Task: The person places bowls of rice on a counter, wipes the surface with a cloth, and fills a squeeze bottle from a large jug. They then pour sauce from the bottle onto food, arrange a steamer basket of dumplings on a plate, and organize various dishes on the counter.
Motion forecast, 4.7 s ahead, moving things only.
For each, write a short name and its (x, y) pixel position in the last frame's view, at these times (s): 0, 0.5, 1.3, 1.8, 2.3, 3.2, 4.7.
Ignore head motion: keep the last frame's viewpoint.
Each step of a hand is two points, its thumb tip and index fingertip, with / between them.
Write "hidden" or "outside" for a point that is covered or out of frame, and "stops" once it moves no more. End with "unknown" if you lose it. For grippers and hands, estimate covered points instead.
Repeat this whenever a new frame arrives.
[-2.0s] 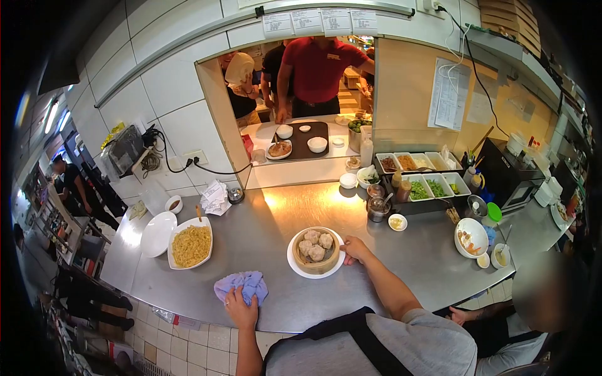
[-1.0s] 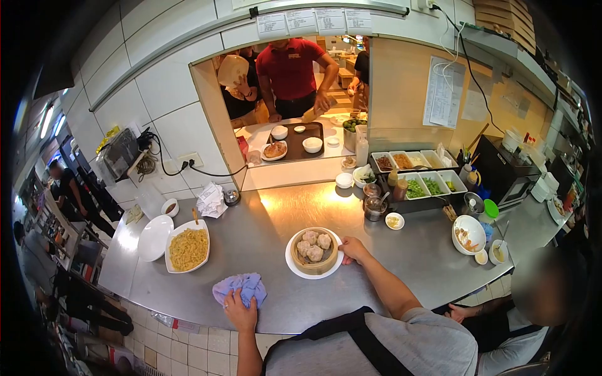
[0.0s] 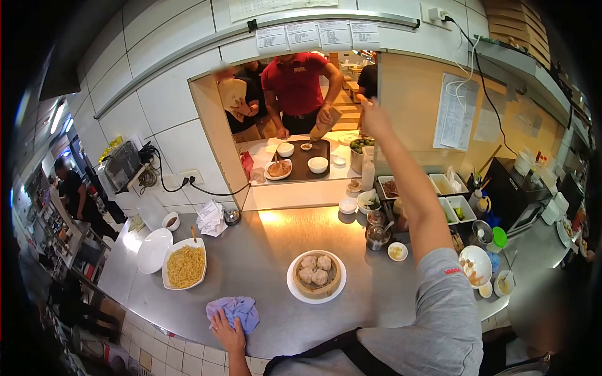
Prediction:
white paper order ticket: (366, 35) (376, 34) (392, 37) (384, 163) (397, 176) (377, 271) (394, 38)
left hand: (238, 320)/(221, 311) (237, 320)/(222, 312) (236, 319)/(222, 312) (238, 319)/(217, 310) (266, 316)/(245, 306) (342, 284)/(341, 280) (253, 321)/(237, 312)
right hand: (367, 116)/(366, 103) (374, 52)/(374, 40) (398, 49)/(400, 33) (371, 225)/(369, 220) (392, 184)/(393, 184) (365, 273)/(361, 266) (363, 285)/(362, 289)

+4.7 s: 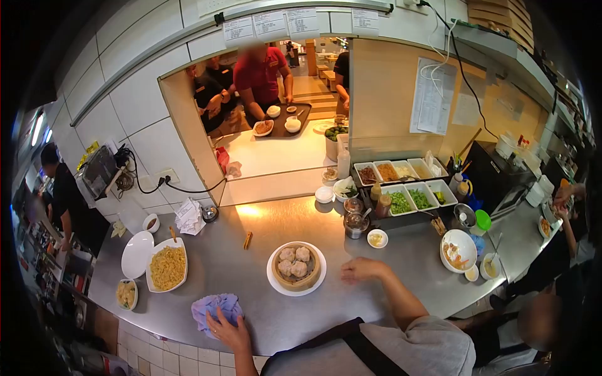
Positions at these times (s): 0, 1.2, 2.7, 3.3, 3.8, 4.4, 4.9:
large white bowl of yellow fried rice: (167, 266) (167, 266) (167, 266) (167, 266) (167, 266) (169, 265) (212, 249)
white paper order ticket: (365, 23) (364, 22) (176, 202) (185, 214) hidden hidden hidden
wooden clothespin: (247, 241) (247, 241) (247, 241) (253, 228) hidden hidden (361, 273)
left hand: (237, 318)/(220, 310) (240, 301)/(220, 289) (182, 203)/(174, 196) (246, 238)/(247, 230) (265, 315)/(263, 300) (172, 282)/(173, 278) (204, 273)/(207, 269)
right hand: (343, 275)/(343, 279) (359, 51)/(358, 40) (339, 291)/(342, 278) (339, 290)/(342, 278) (266, 301)/(261, 304) (334, 272)/(335, 263) (319, 266)/(319, 261)

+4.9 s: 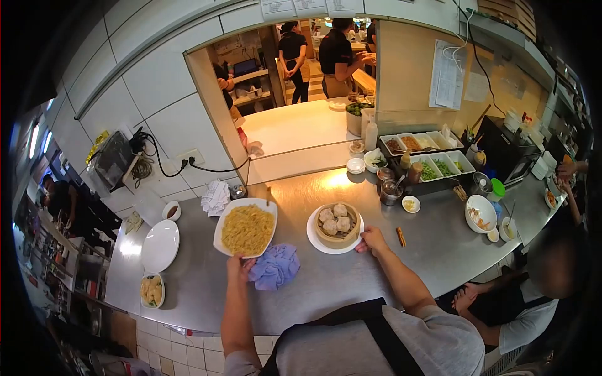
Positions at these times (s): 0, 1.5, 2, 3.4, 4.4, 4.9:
purple cleaning cloth: (275, 267) (276, 274) (293, 271) (398, 263) stops
bamboo dumpling steamer on a white plate: (336, 227) (329, 188) stops
large white bowl of yellow fried rice: (246, 228) (278, 194) stops
square white bowl of sauced food and broccoli: (151, 290) (152, 290) (169, 299) (247, 277) stops
left hand: (242, 254)/(243, 250) (152, 302)/(150, 302) (173, 315)/(165, 313) (268, 330)/(256, 323) (289, 339)/(280, 331) (268, 340)/(255, 333)
right hand: (361, 234)/(359, 229) (277, 269)/(275, 252) (301, 281)/(292, 271) (486, 265)/(486, 263) (515, 231)/(520, 231) (452, 308)/(451, 308)

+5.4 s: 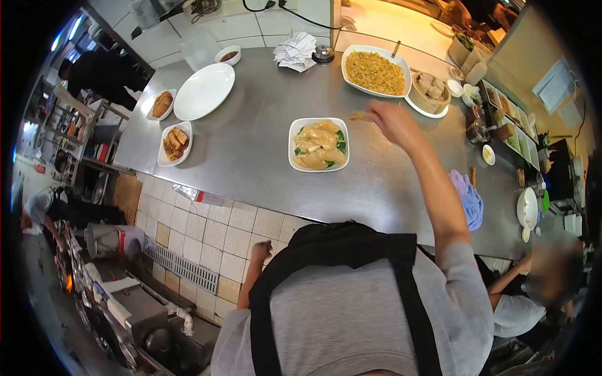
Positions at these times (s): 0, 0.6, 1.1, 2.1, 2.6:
square white dish of sliced fried food: (175, 144) (175, 144) (179, 147) (222, 151) (268, 138)
wooden clothespin: (360, 117) (334, 112) (334, 112) (335, 114) (350, 112)
left hand: (272, 245)/(269, 248) (167, 195)/(169, 192) (173, 167)/(165, 164) (208, 174)/(202, 168) (247, 158)/(242, 146)
right hand: (370, 115)/(373, 112) (355, 122)/(353, 116) (351, 158)/(344, 155) (349, 159)/(342, 151) (351, 156)/(346, 146)

